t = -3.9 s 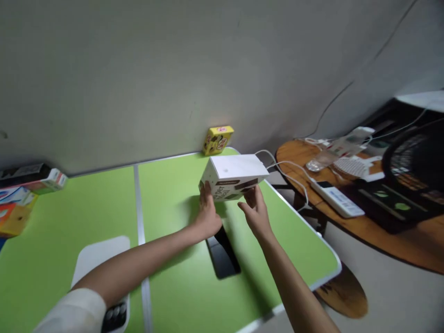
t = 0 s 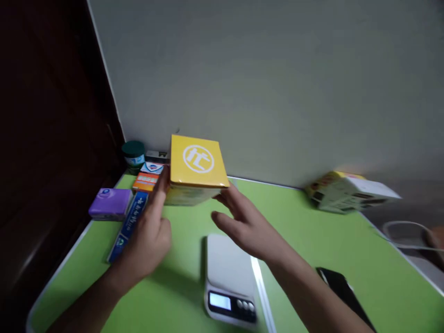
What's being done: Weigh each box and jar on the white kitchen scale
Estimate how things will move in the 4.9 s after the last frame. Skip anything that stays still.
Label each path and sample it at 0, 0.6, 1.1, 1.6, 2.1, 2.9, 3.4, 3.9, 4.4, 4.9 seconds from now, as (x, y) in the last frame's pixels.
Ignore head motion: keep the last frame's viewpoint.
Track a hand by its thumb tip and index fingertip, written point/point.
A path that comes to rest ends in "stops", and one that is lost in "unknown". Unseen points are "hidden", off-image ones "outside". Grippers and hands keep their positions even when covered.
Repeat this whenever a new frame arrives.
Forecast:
yellow WATER box: (197, 172) (251, 256) (248, 251) (248, 251) (365, 259) (387, 217) (386, 215) hidden hidden hidden
jar with dark green lid: (134, 155) (134, 155) (134, 155) (134, 155) (134, 155) (134, 155) (134, 155) (134, 155) (134, 155) (137, 143)
left hand: (165, 215)/(169, 170) (223, 299)/(228, 253) (152, 292)/(138, 247) (189, 285)/(189, 244) (328, 308)/(333, 251) (402, 259)/(364, 216) (393, 257)/(359, 215) (231, 257)/(229, 225) (133, 168)/(122, 154) (132, 159)/(121, 137)
right hand: (213, 216)/(198, 171) (284, 313)/(268, 251) outside/(363, 308) (301, 316)/(300, 275) (374, 315)/(361, 275) (405, 229)/(400, 227) (397, 234)/(397, 232) (248, 257)/(235, 249) (136, 163)/(145, 147) (133, 154)/(147, 131)

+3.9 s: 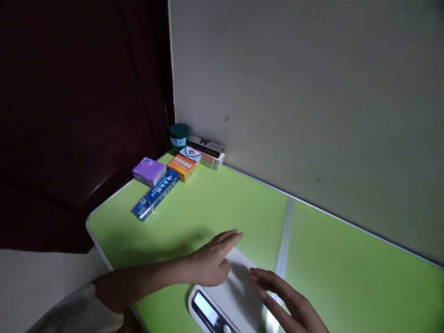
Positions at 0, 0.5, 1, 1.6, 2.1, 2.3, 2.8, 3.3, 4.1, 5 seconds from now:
jar with dark green lid: (179, 137) (179, 137) (180, 122) (255, 272) (254, 279) (254, 279) (255, 277) hidden hidden hidden
left hand: (227, 264)/(243, 235) (172, 145)/(169, 131) (172, 136)/(170, 115) (204, 291)/(223, 233) unknown
right hand: (245, 276)/(236, 260) (175, 142)/(189, 129) (173, 131)/(193, 112) (238, 301)/(304, 264) (259, 330)/(343, 317) outside (232, 311)/(276, 283) outside outside (240, 287)/(230, 266)

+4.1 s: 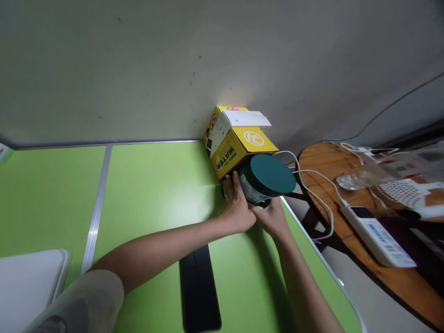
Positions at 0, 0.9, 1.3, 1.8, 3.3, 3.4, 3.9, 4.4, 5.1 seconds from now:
jar with dark green lid: (265, 179) hidden hidden hidden (256, 180) stops
orange soap pack: outside outside outside outside (1, 292) (3, 294) (3, 294) (9, 290) (91, 247)
left hand: (249, 216)/(233, 173) outside outside outside outside outside outside outside (26, 301)/(45, 214)
right hand: (242, 199)/(253, 185) outside outside outside outside/(26, 260) outside/(51, 263) outside/(121, 271) outside/(28, 260) (78, 301)/(104, 217)

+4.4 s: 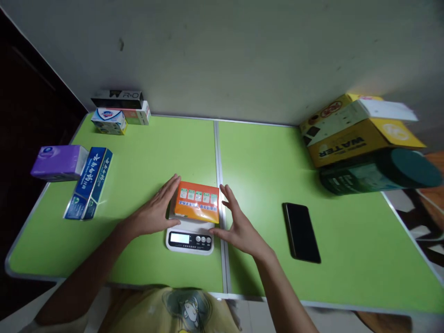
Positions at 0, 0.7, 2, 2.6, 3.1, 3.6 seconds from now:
orange soap pack: (197, 202) (257, 189) (299, 122) stops
left hand: (176, 220)/(179, 178) (246, 205)/(253, 159) (297, 133)/(293, 107) (282, 143)/(288, 137) (134, 149)/(133, 131) (102, 133)/(102, 121)
right hand: (210, 228)/(227, 186) (274, 214)/(293, 168) (302, 133)/(312, 121) (281, 144)/(283, 127) (153, 154)/(145, 139) (113, 136)/(111, 112)

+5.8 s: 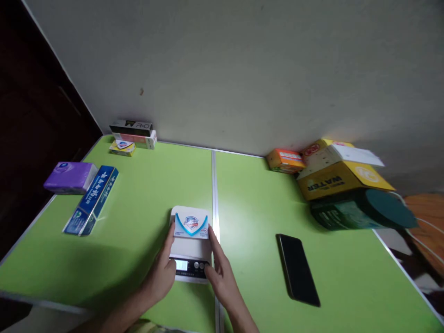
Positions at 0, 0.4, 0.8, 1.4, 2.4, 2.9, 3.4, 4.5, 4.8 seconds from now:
white and blue soap box: (191, 226) (281, 190) (302, 149) (298, 146) (295, 149) stops
yellow and white soap box: (122, 148) (122, 148) hidden hidden (124, 147) (148, 166) (190, 224) (189, 224) (199, 220)
left hand: (173, 263)/(173, 223) (267, 220)/(274, 188) (302, 167)/(296, 146) (308, 165)/(297, 144) (120, 140)/(117, 140) (134, 185)/(138, 163) (179, 259)/(174, 220) (174, 233)/(172, 203) (189, 225)/(200, 207)
right hand: (205, 265)/(210, 228) (294, 218)/(303, 191) (312, 160)/(315, 146) (297, 159)/(307, 144) (130, 157)/(125, 148) (167, 188)/(159, 166) (208, 256)/(205, 225) (210, 251)/(215, 225) (209, 233)/(206, 208)

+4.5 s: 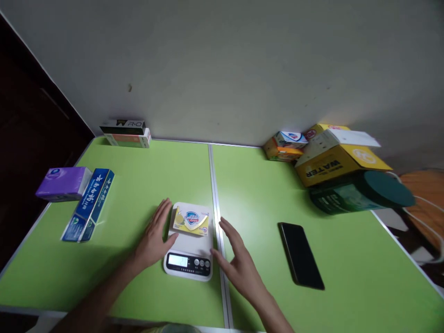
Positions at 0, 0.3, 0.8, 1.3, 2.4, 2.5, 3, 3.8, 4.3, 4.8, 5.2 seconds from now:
yellow and white soap box: (191, 221) (201, 217) (314, 139) (304, 128) (296, 132) stops
silver and black toothpaste box: (123, 126) (123, 126) (123, 126) (123, 126) (128, 129) (129, 129) (141, 143) (193, 226) stops
left hand: (176, 232)/(172, 202) (191, 222)/(201, 203) (301, 146)/(306, 130) (291, 138)/(297, 123) (117, 140)/(114, 123) (109, 135)/(106, 118) (114, 150)/(119, 138) (159, 232)/(156, 201) (163, 249)/(170, 228) (161, 239)/(155, 216) (168, 230)/(172, 213)
right hand: (214, 247)/(217, 220) (212, 229)/(207, 204) (300, 155)/(312, 138) (304, 140)/(310, 127) (152, 140)/(150, 131) (145, 134)/(144, 122) (157, 146)/(153, 133) (231, 242)/(236, 217) (221, 251)/(223, 234) (225, 245)/(230, 226) (222, 235)/(216, 218)

